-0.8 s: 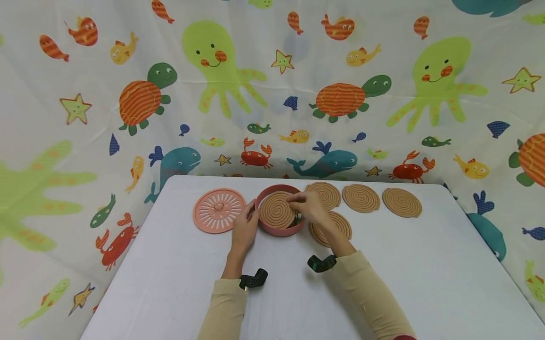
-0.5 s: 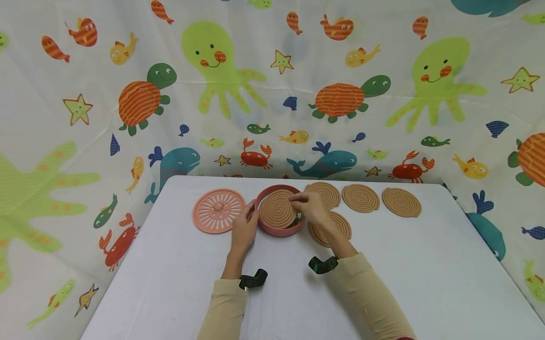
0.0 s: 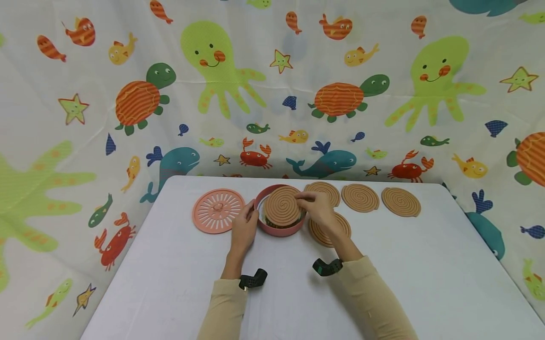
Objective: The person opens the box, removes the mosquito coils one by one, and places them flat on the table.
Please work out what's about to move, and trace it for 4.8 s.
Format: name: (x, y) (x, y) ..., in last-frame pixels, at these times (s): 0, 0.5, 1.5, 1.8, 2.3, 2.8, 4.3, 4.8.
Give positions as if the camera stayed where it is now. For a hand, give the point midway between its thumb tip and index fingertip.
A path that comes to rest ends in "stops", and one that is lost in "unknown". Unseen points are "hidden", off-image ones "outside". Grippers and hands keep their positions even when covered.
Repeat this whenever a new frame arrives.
brown spiral mosquito coil: (283, 206) (290, 207) (308, 206) (314, 207) (324, 209) (335, 211) (369, 218) (372, 224)
right hand: (291, 199) (301, 199) (318, 201) (325, 203) (336, 205) (347, 206) (384, 217) (385, 224)

